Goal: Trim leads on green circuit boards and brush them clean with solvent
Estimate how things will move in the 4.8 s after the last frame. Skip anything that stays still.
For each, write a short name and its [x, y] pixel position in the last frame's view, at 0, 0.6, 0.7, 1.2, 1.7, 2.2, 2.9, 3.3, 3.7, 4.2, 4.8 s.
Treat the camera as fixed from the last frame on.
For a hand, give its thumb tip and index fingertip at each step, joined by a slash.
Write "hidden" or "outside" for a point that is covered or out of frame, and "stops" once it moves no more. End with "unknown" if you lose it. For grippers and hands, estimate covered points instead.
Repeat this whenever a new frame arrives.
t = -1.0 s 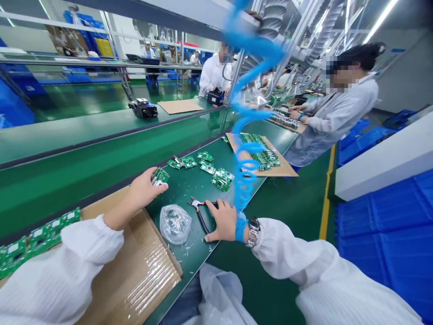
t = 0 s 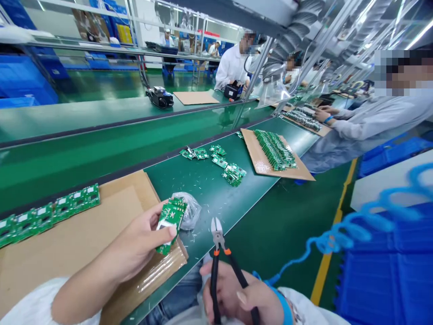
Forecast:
black and orange side cutters: [223, 262] [201, 210] [201, 207] [204, 204] [205, 204] [211, 193] [208, 192] [204, 199] [208, 193] [206, 188] [204, 186]
stack of green circuit boards: [170, 222] [171, 224] [171, 223] [175, 222] [179, 223] [177, 214] [181, 216] [178, 223] [176, 220] [178, 223] [181, 222]
left hand: [183, 221]/[185, 202] [182, 230]/[169, 197] [182, 229]/[167, 197] [188, 228]/[178, 199] [192, 222]/[192, 207] [192, 216]/[192, 203] [192, 221]/[187, 194] [192, 221]/[192, 209] [187, 228]/[175, 194] [190, 227]/[173, 193] [192, 225]/[184, 198]
right hand: [242, 295]/[203, 265] [211, 232]/[207, 201] [211, 230]/[207, 200] [212, 224]/[209, 201] [213, 226]/[207, 208] [219, 218]/[214, 195] [217, 215]/[211, 196] [212, 223]/[207, 208] [218, 216]/[212, 195] [218, 210]/[211, 190] [216, 206]/[210, 190]

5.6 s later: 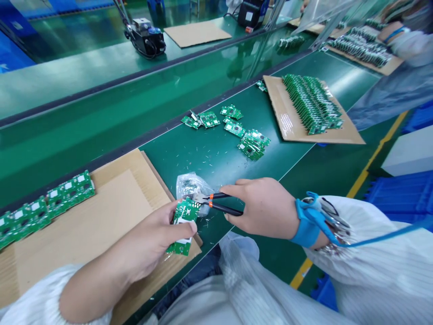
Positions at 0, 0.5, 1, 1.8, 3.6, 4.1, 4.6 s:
black and orange side cutters: [213, 201] [224, 199] [220, 199] [216, 195] [241, 216] [236, 216] [223, 221]
stack of green circuit boards: [183, 226] [177, 223] [179, 230] [184, 221] [179, 266] [169, 287] [155, 319]
left hand: [202, 222]/[200, 213] [195, 234]/[177, 191] [198, 239]/[172, 191] [203, 217]/[201, 203] [152, 287]/[206, 214] unknown
right hand: [229, 210]/[222, 196] [238, 202]/[231, 175] [236, 200]/[228, 174] [231, 203]/[225, 187] [253, 222]/[228, 182] [256, 223]/[216, 176] [255, 229]/[207, 181]

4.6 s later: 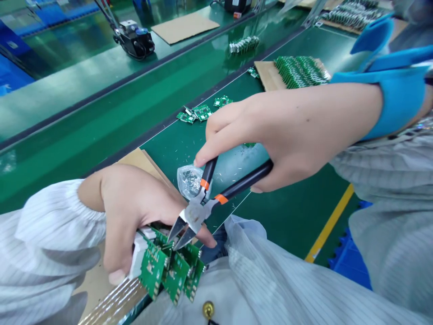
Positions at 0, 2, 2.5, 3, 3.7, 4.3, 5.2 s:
black and orange side cutters: [214, 192] [207, 209] [206, 207] [205, 197] [206, 154] [233, 166] [187, 208]
stack of green circuit boards: [168, 265] hidden [172, 265] [173, 251] [171, 191] [147, 215] [81, 290]
right hand: [238, 193]/[200, 164] [222, 200]/[200, 185] [217, 186]/[196, 182] [222, 167]/[195, 178] [213, 147]/[202, 139] [230, 177]/[233, 155] outside/[76, 312]

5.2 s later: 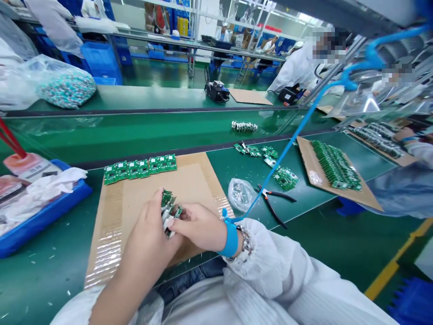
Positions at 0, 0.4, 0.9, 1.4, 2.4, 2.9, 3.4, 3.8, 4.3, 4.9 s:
stack of green circuit boards: [169, 214] [151, 205] [144, 207] [145, 205] [149, 199] [146, 201] [150, 206] [155, 198] stops
green circuit board: hidden [178, 203] [183, 162] stops
green circuit board: hidden hidden hidden hidden [163, 199] [190, 160] stops
green circuit board: hidden hidden hidden hidden hidden hidden hidden hidden [186, 185] [198, 157]
left hand: [174, 222]/[160, 190] [157, 198]/[155, 188] [151, 200]/[148, 193] [152, 202]/[143, 189] [154, 196]/[144, 183] [154, 196]/[140, 186] [154, 202]/[146, 192] [160, 205]/[148, 186] [159, 196]/[151, 185] [160, 195]/[150, 186]
right hand: [161, 226]/[168, 225] [177, 200]/[172, 200] [178, 157]/[181, 157] [166, 172]/[168, 171] [162, 204]/[153, 195] [186, 155]/[188, 154] unknown

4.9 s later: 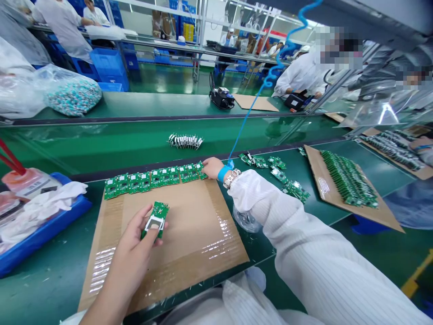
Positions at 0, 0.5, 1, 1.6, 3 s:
stack of green circuit boards: [156, 220] [158, 223] [162, 218] [168, 213] [123, 229]
green circuit board: hidden hidden hidden [176, 222] [209, 171]
left hand: [161, 218]/[151, 203] [162, 218]/[154, 204] [166, 220]/[156, 202] [170, 217]/[170, 205] [123, 229]/[120, 225]
right hand: [198, 168]/[201, 165] [198, 170]/[201, 167] [179, 191]/[184, 200] [174, 227]/[172, 221] [205, 166]/[208, 168]

